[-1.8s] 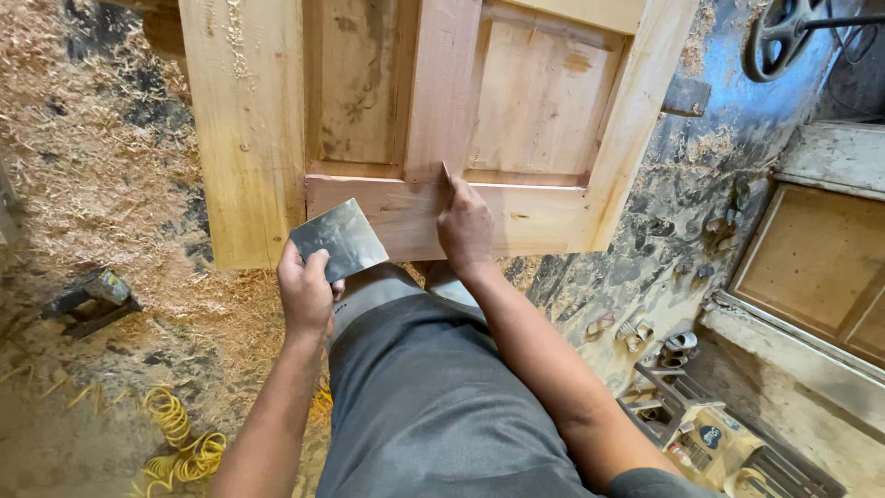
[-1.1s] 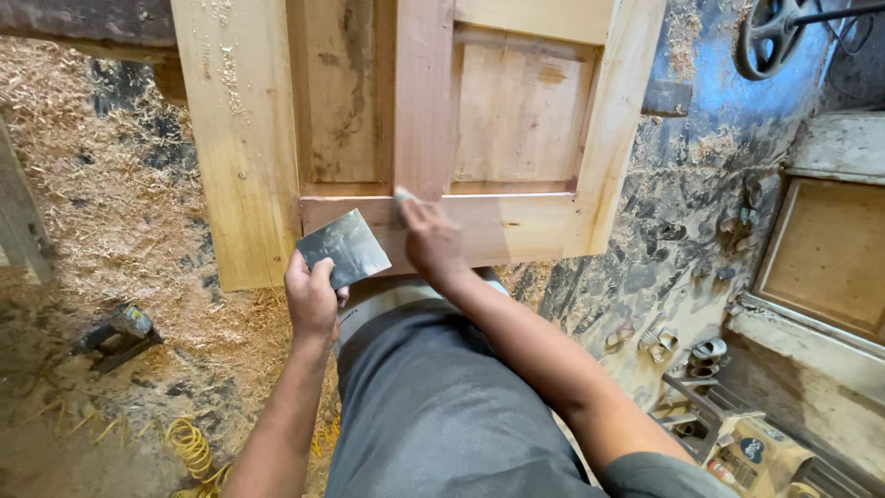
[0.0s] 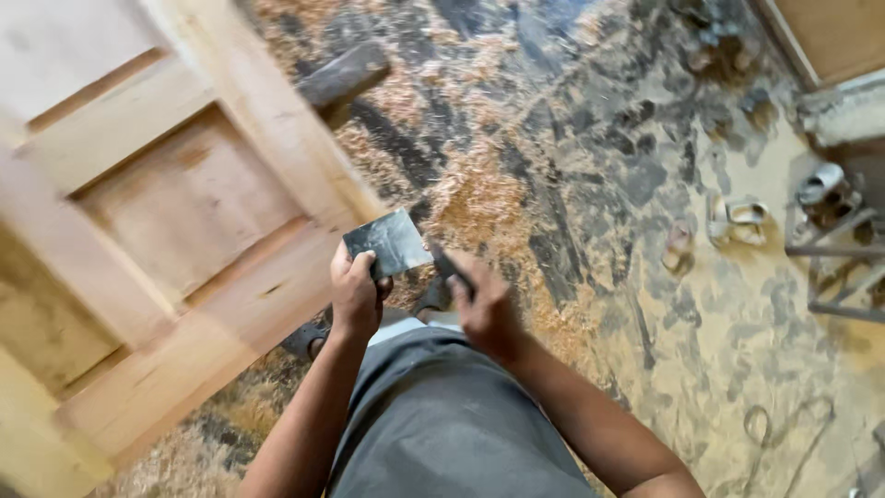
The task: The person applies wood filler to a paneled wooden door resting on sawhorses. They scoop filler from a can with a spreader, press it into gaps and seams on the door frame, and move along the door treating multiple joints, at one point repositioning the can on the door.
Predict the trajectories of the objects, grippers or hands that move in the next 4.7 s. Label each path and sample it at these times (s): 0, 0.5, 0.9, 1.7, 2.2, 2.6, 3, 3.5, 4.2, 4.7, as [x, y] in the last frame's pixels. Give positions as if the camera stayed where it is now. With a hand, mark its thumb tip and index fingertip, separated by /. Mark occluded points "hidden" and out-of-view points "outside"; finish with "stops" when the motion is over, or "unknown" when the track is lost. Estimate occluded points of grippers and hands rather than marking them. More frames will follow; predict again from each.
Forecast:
gray metal scraper plate: [389, 245] [486, 183] [510, 72] [410, 102] outside outside hidden hidden outside outside
dark metal scraper plate: [451, 271] [546, 209] [559, 126] [365, 58] outside outside outside outside outside outside
left hand: [369, 254]/[372, 238] [470, 184]/[470, 154] [491, 73]/[496, 55] [408, 112]/[389, 109] outside outside outside outside outside outside
right hand: [457, 280]/[456, 259] [557, 194]/[554, 184] [564, 101]/[560, 98] [352, 41]/[349, 51] outside outside outside outside outside outside

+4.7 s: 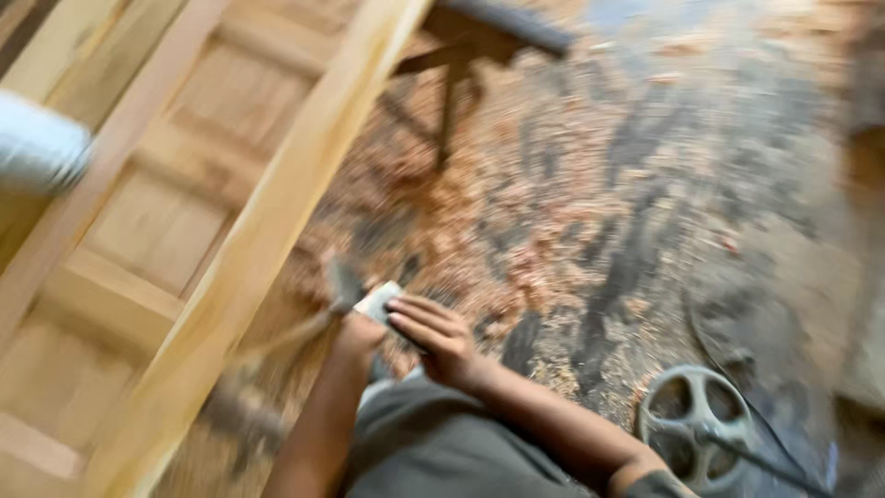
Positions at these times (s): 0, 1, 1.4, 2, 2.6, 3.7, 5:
gray metal scraper plate: [379, 303] [418, 292] [405, 297] [397, 305] [410, 318] [397, 277] hidden
dark metal scraper plate: [420, 301] [448, 279] [454, 272] [458, 286] [439, 317] [418, 257] [257, 151]
left hand: [372, 277]/[390, 273] [387, 290]/[394, 282] [369, 280]/[376, 277] [380, 285]/[375, 279] [391, 306]/[392, 303] [385, 284]/[370, 275] [170, 154]/[178, 138]
right hand: [407, 327]/[391, 314] [447, 257]/[437, 261] [453, 259]/[454, 257] [462, 286]/[460, 285] [443, 315]/[443, 307] [440, 256]/[432, 252] [261, 140]/[258, 139]

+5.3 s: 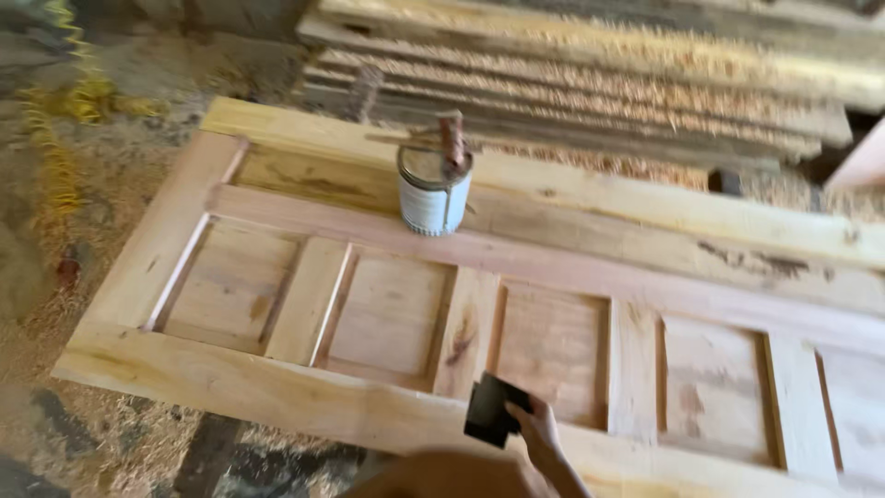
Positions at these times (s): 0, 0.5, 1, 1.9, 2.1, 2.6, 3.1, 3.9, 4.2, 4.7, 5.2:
dark metal scraper plate: [498, 409] [471, 422] stops
can of wood filler: [434, 187] [434, 187] [445, 210] [574, 358] stops
round metal can lid: [434, 159] [434, 159] [452, 181] [583, 356] [583, 356] [583, 356] [583, 356] [583, 356] [583, 356] [577, 359] [621, 391]
flat wooden stick: [419, 141] [419, 141] [440, 159] [591, 325] [591, 325] [567, 316] [586, 331] [648, 418] [636, 377] [644, 397] [710, 458]
reddish squeeze tube: [452, 141] [452, 141] [471, 157] [608, 335] [603, 327] [613, 333] [675, 469] [693, 482] stops
left hand: [500, 459]/[516, 449] [388, 214]/[391, 220] [426, 166]/[436, 175] [522, 346]/[514, 330] [546, 335]/[551, 313] [530, 348]/[534, 328] [518, 322]/[536, 298] [553, 334]/[552, 304] [561, 336]/[557, 316] [564, 341]/[558, 317] [607, 365]/[608, 351]
right hand: [501, 397]/[499, 391] [507, 261]/[506, 265] [476, 164]/[471, 177] [626, 362]/[632, 348] [599, 343]/[593, 321] [566, 329]/[571, 322] [660, 461]/[688, 470] [616, 417]/[605, 412] [602, 389]/[603, 383] [610, 400]/[618, 397] [655, 436]/[654, 433]

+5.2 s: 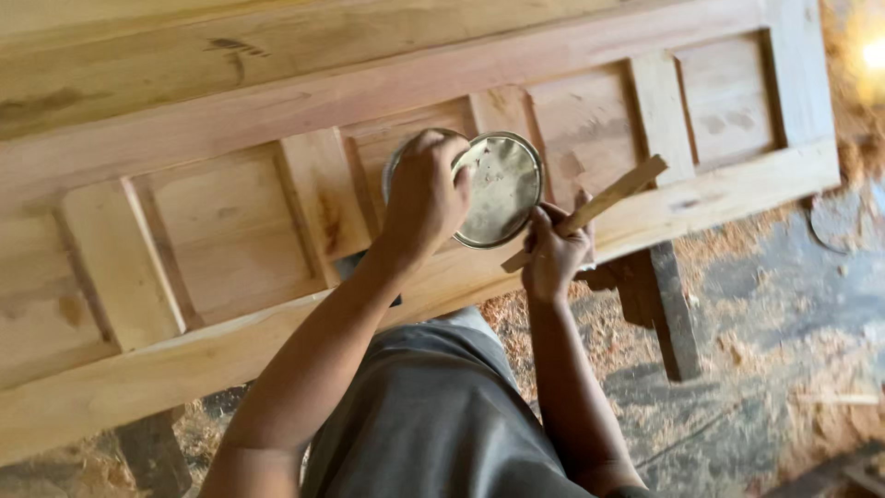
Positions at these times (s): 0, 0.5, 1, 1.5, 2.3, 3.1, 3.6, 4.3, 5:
can of wood filler: [426, 180] [426, 180] [435, 188] [462, 195] [438, 193] [420, 196] [420, 196] [430, 192] [469, 194]
round metal can lid: [492, 190] [560, 187] [527, 168] stops
flat wooden stick: [586, 213] [576, 186] [549, 185] [478, 193] [536, 225] [524, 311] [532, 314] [568, 246] [494, 209]
left hand: [466, 172]/[463, 154] [436, 293]/[435, 279] [412, 246]/[362, 179] [458, 259]/[433, 159] [419, 247]/[386, 158] [378, 266]/[346, 219] [377, 269]/[349, 222] [420, 252]/[377, 168] [476, 252]/[451, 168]
right hand: [538, 213]/[537, 210] [585, 199]/[587, 189] [573, 215]/[568, 205] [488, 210]/[485, 208] [566, 238]/[561, 229] [538, 324]/[535, 324] [533, 321]/[528, 310] [589, 279]/[586, 259] [501, 207]/[506, 203]

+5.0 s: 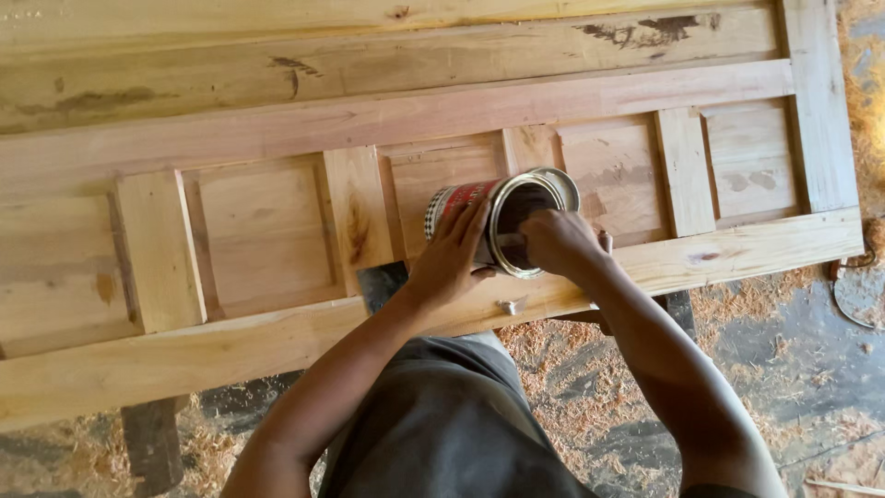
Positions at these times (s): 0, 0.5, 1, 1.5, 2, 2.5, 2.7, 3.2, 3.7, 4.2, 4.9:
can of wood filler: [495, 223] [485, 209] [463, 222] [467, 221] [473, 214] [473, 214] [473, 214] [473, 214] [473, 214] [464, 214] [441, 3]
round metal can lid: [553, 187] [553, 187] [553, 187] [553, 187] [553, 187] [558, 198] [569, 186] [476, 211] [476, 211] [470, 208] outside
flat wooden stick: [517, 239] [573, 285] [543, 336] [569, 356] [602, 219] [622, 186] [542, 191] [410, 232] [457, 197] [439, 205] outside
left hand: [495, 278]/[482, 196] [459, 258]/[438, 180] [434, 266]/[414, 201] [432, 266]/[405, 205] [435, 281]/[411, 231] [418, 282]/[390, 241] [417, 259]/[398, 227] [415, 257]/[400, 229] [415, 237]/[413, 217] [426, 204]/[411, 194] outside
right hand: [524, 239]/[529, 235] [600, 302]/[598, 294] [564, 356]/[556, 347] [592, 373]/[582, 367] [587, 247]/[582, 251] [581, 202]/[580, 205] [543, 220]/[550, 223] [449, 255]/[450, 252] [487, 224]/[511, 202] [496, 218]/[508, 185] outside

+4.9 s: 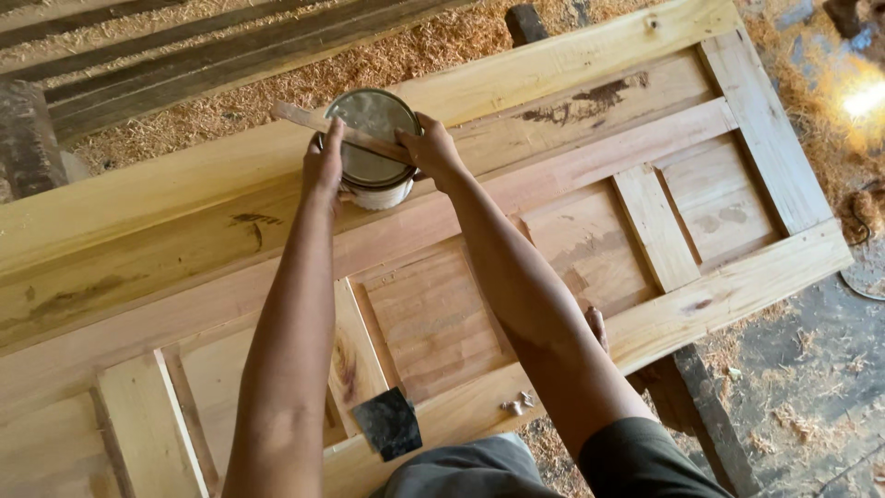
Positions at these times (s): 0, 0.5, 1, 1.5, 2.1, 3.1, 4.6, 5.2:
gray metal scraper plate: [387, 423] [387, 423] [388, 428] [411, 434] [361, 417] [367, 427] stops
dark metal scraper plate: [387, 423] [387, 423] [388, 429] [412, 436] [362, 419] [464, 421] outside [578, 478]
can of wood filler: [373, 152] [379, 210] stops
round metal can lid: [371, 138] [368, 183] [368, 183] [368, 183] [368, 183] [368, 183] [368, 183] hidden
flat wooden stick: [346, 134] [357, 140] [369, 146] [381, 152] hidden hidden hidden hidden
reddish squeeze tube: [596, 329] [596, 329] [596, 329] [596, 329] [530, 351] [380, 484] outside [424, 365]
left hand: [343, 91]/[333, 114] [320, 275]/[298, 260] [383, 449]/[372, 445] [405, 426]/[405, 416] [367, 442]/[373, 448] [388, 470]/[392, 446] outside [446, 318]/[438, 314]
right hand: [384, 121]/[390, 113] [448, 232]/[448, 248] [386, 422]/[396, 400] [441, 430]/[445, 429] [521, 355]/[524, 352] [485, 424]/[473, 409] outside/[540, 494] [583, 476]/[576, 454]

